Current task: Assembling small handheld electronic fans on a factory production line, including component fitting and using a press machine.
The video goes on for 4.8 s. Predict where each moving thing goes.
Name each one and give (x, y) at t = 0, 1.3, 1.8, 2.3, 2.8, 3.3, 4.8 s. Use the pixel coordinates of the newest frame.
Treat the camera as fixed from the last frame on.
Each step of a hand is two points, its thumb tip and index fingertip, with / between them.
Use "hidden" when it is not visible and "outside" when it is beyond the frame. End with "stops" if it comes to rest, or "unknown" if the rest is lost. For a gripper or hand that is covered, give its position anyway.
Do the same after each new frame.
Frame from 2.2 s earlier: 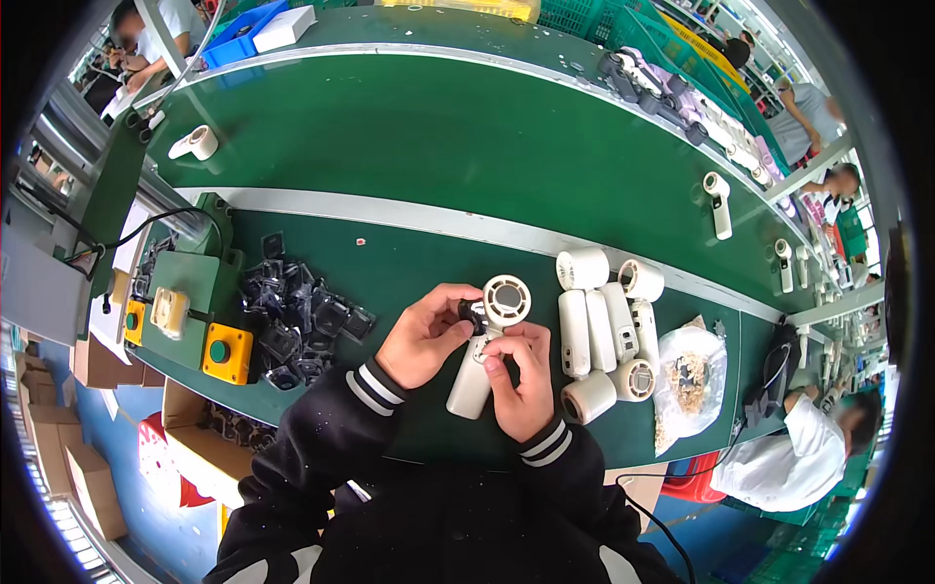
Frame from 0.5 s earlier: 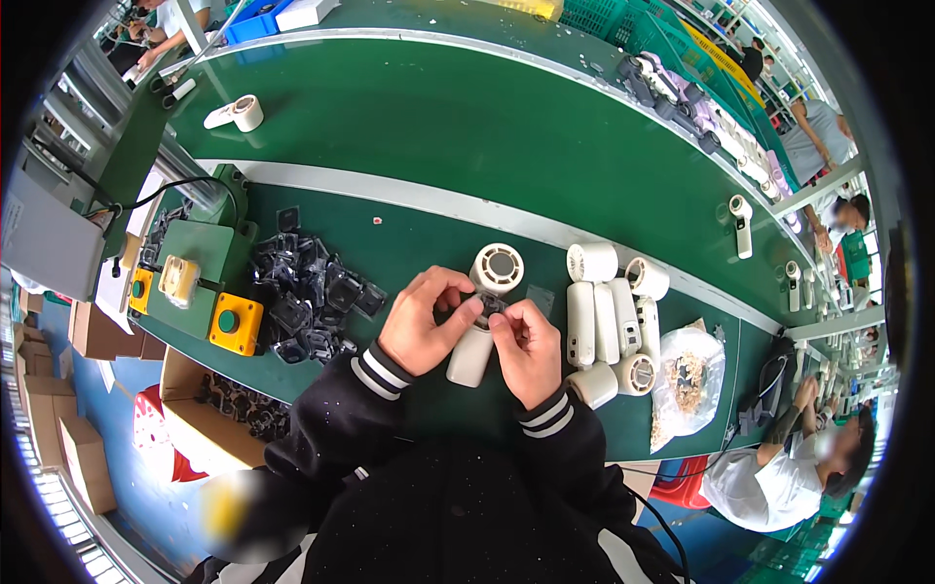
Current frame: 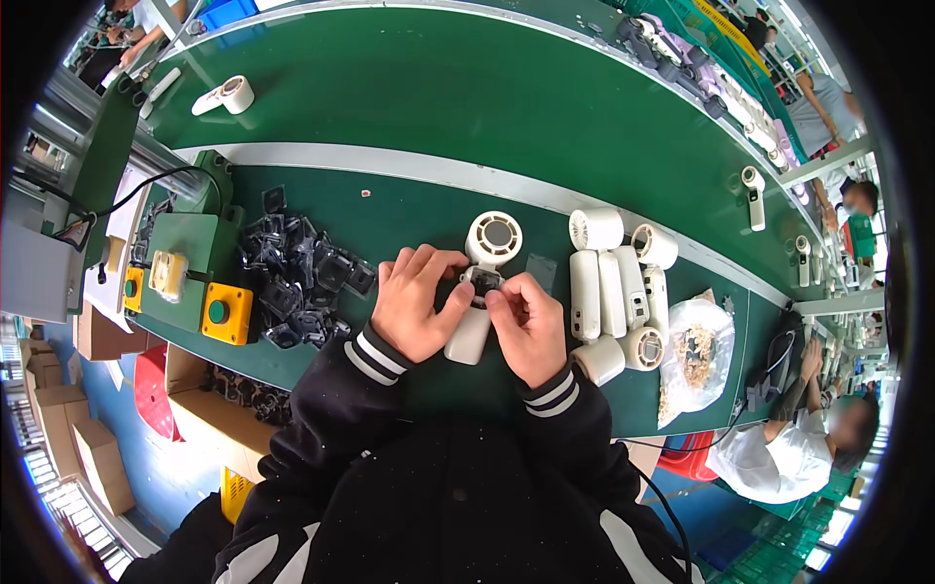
white handheld fan: (482, 288) (554, 247) (464, 206) (642, 169) stops
small black display cover: (485, 282) hidden (469, 199) (648, 165) stops
left hand: (463, 289)/(461, 266) (537, 287)/(535, 255) (471, 214)/(467, 184) (505, 253)/(459, 191) (542, 317)/(555, 280) (564, 330)/(589, 269) (589, 333)/(616, 277)
right hand: (489, 296)/(501, 301) (565, 274)/(568, 237) (485, 287)/(481, 260) (532, 180)/(547, 176) (528, 525)/(485, 498) (577, 529)/(553, 541) (736, 291)/(725, 275)

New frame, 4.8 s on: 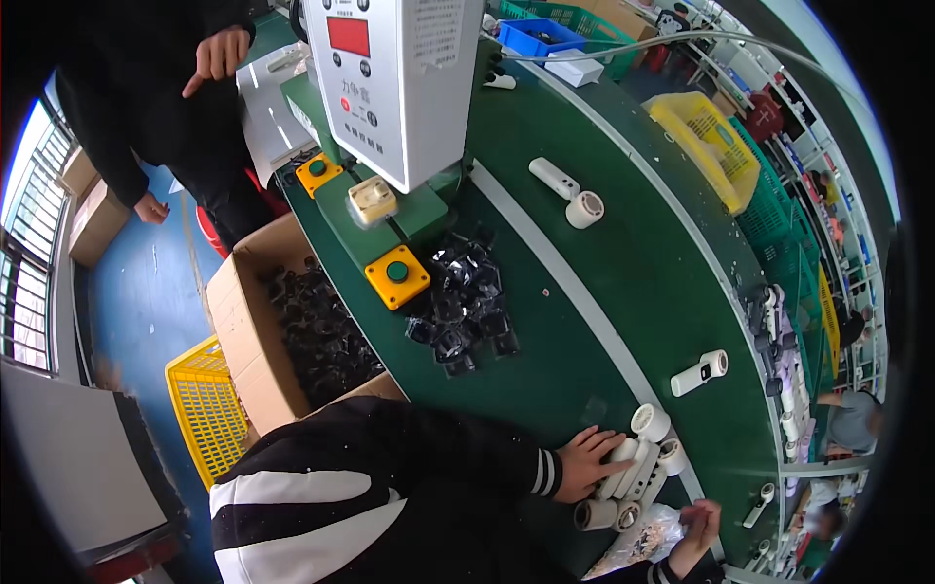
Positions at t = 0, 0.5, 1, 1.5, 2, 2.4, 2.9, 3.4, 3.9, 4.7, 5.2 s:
white handheld fan: (568, 193) (568, 193) (592, 212) (641, 311) (568, 374) (554, 396) (554, 396) (554, 396) (554, 396) (563, 385) (573, 395)
small black display cover: hidden hidden hidden hidden hidden hidden hidden hidden (498, 294) (540, 368) (559, 403)
left hand: (589, 484)/(636, 459) (599, 343)/(638, 297) (589, 224)/(607, 199) (636, 328)/(624, 286) (574, 400)/(565, 348) (474, 313)/(481, 277) (493, 308)/(488, 269) (488, 316)/(493, 288) (493, 296)/(497, 290) (538, 387)/(540, 364) (552, 416)/(565, 394)
right hand: (701, 513)/(701, 500) (642, 521)/(644, 520) (656, 523)/(654, 524) (670, 527)/(670, 523) (606, 429)/(603, 414) (593, 402)/(591, 395) (604, 384)/(608, 380) (597, 388)/(601, 386) (581, 393)/(583, 388) (569, 400)/(571, 393) (579, 407)/(581, 403)

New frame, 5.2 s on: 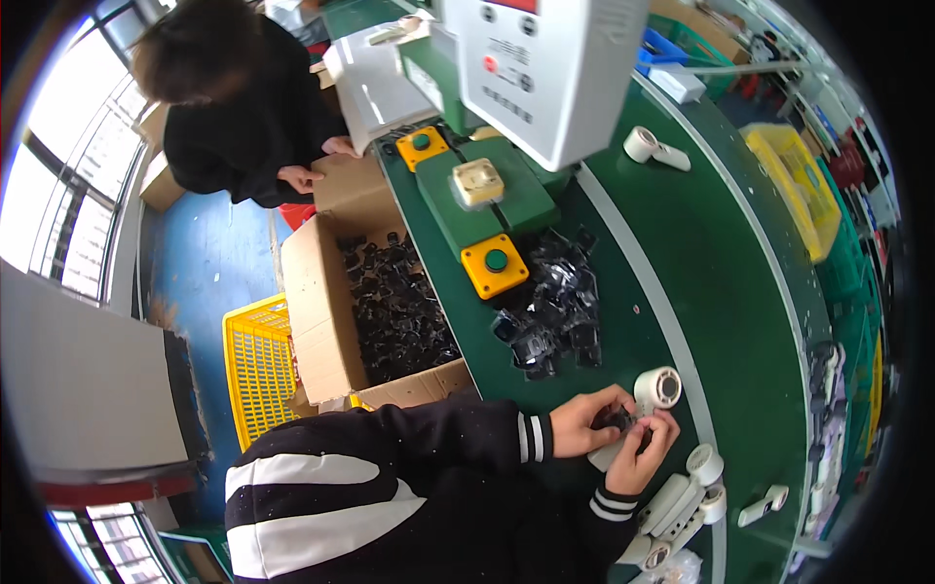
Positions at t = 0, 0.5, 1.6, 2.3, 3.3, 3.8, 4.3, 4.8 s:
white handheld fan: (637, 413) (646, 406) (663, 410) (687, 409) (673, 428) (670, 421) (695, 378) (773, 362)
small black display cover: (621, 419) (630, 398) (654, 409) (656, 422) hidden hidden (692, 378) (793, 398)
left hand: (611, 432)/(629, 411) (607, 409)/(621, 391) (613, 399)/(620, 381) (639, 425)/(661, 394) (649, 451)/(666, 422) (651, 439)/(662, 424) (647, 430)/(650, 374) (611, 453)/(639, 419)
right hand: (640, 426)/(642, 422) (627, 422)/(635, 414) (629, 416)/(635, 421) (648, 432)/(662, 413) (659, 455)/(674, 428) (662, 450)/(674, 418) (667, 410)/(657, 398) (695, 347)/(704, 338)

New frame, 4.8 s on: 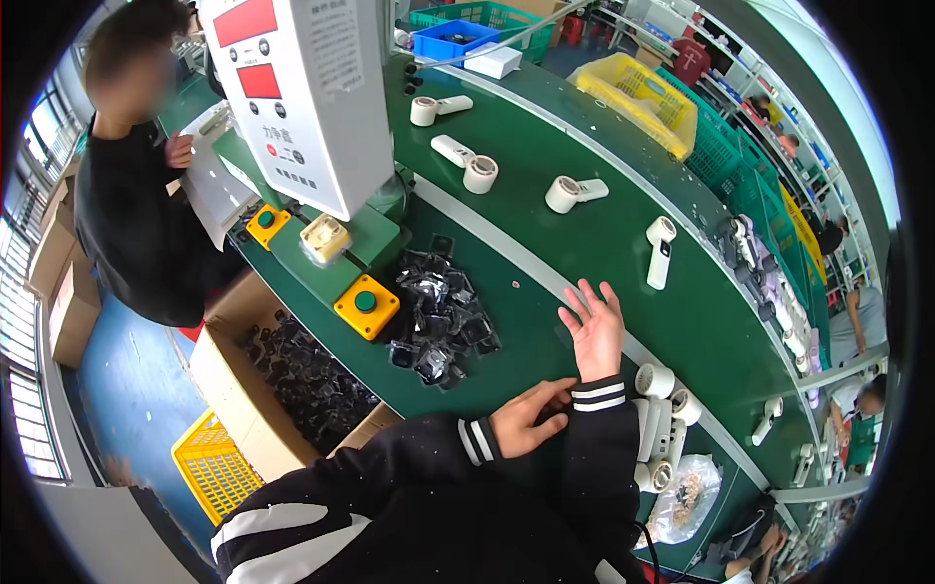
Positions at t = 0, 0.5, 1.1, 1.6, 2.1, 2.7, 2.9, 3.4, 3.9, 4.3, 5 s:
white handheld fan: (574, 193) (583, 197) (585, 222) (592, 378) (580, 364) (567, 373) stops
left hand: (562, 419)/(573, 379) (564, 415)/(578, 400) (572, 400)/(586, 382) (590, 395)/(581, 346) (571, 397)/(569, 351) (474, 304)/(480, 272) (449, 304)/(467, 288) (437, 297)/(443, 270) (438, 297)/(443, 279) (435, 270)/(452, 259) (444, 297)/(455, 285)
right hand: (596, 295)/(604, 282) (574, 219)/(579, 181) (588, 222)/(591, 188) (657, 328)/(636, 326) (688, 447)/(691, 442) (676, 475)/(677, 470) (679, 474)/(680, 472) (716, 459)/(716, 456) (555, 391)/(561, 388) (562, 389)/(566, 384) (564, 381)/(572, 366)

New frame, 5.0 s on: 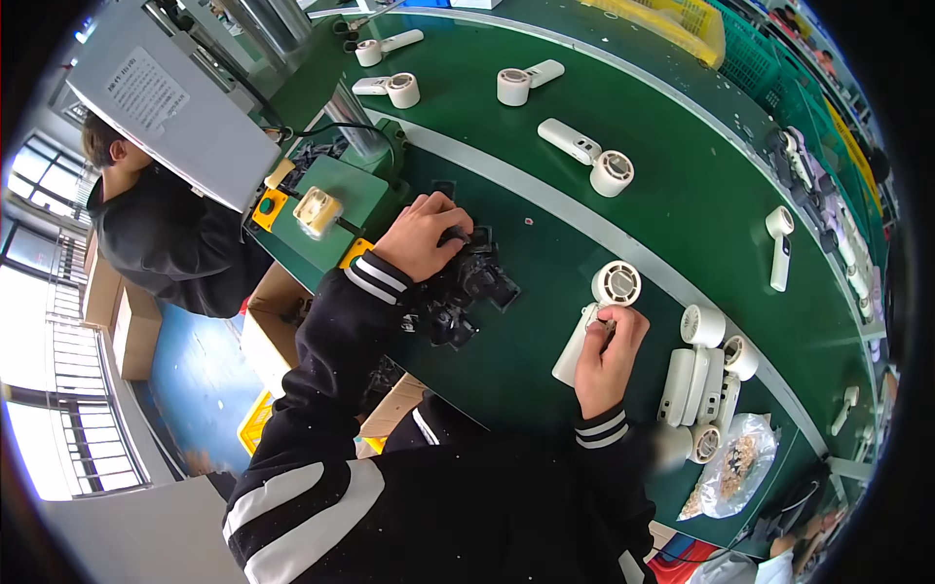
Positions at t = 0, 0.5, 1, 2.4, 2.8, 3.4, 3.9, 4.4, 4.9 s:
white handheld fan: (596, 320) (597, 326) (598, 326) (598, 326) (598, 326) (598, 326) (598, 326) (596, 324) (609, 295)
small black display cover: hidden hidden (454, 204) (624, 309) (624, 305) (603, 319) (614, 327) (609, 320) (619, 316)
clear protective film: hidden hidden hidden (599, 315) (556, 290) (539, 284) hidden hidden hidden
left hand: (456, 245)/(466, 231) (439, 233)/(449, 208) (444, 221)/(459, 201) (581, 319)/(581, 309) (539, 289)/(539, 279) (590, 332)/(580, 329) (577, 316)/(569, 304) (576, 324)/(577, 297) (588, 321)/(590, 294)
right hand: (597, 329)/(605, 313) (602, 337)/(605, 327) (614, 331)/(633, 314) (625, 315)/(625, 311) (626, 309)/(625, 304) (615, 326)/(619, 324) (613, 332)/(619, 342) (607, 328)/(615, 329) (607, 324)/(619, 300)

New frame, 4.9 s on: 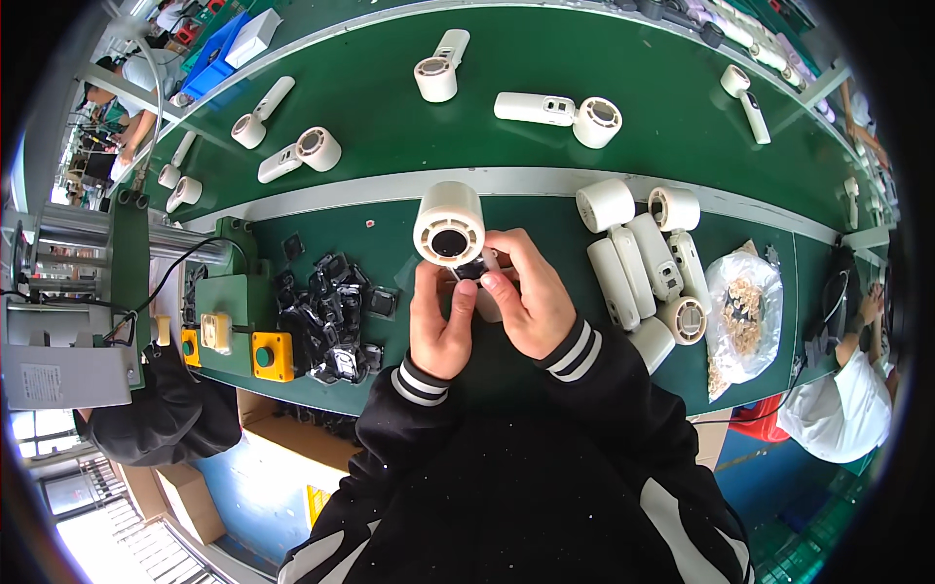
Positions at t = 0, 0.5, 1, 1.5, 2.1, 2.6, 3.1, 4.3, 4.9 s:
white handheld fan: (463, 248) (418, 259) (452, 259) (464, 165) (531, 63) stops
white handheld fan: (560, 114) (560, 114) (560, 114) (560, 114) (560, 114) (656, 114) (652, 117) (523, 289) (523, 289)
small black display cover: (470, 269) (468, 231) (466, 195) (464, 163) (532, 59) stops
small black display cover: hidden hidden hidden hidden hidden hidden hidden (315, 272) (455, 281)
left hand: (468, 281)/(457, 254) (449, 296)/(433, 256) (480, 289)/(461, 239) (459, 203)/(430, 171) (511, 217)/(465, 173) (526, 226)/(512, 192) (525, 235)/(516, 204) (325, 276)/(314, 257) (466, 292)/(470, 261)
right hand: (488, 273)/(484, 242) (476, 288)/(467, 251) (502, 282)/(496, 256) (468, 220)/(470, 235) (585, 108)/(638, 111) (584, 94)/(622, 80) (599, 89)/(615, 84) (731, 305)/(736, 304) (718, 307)/(713, 300)

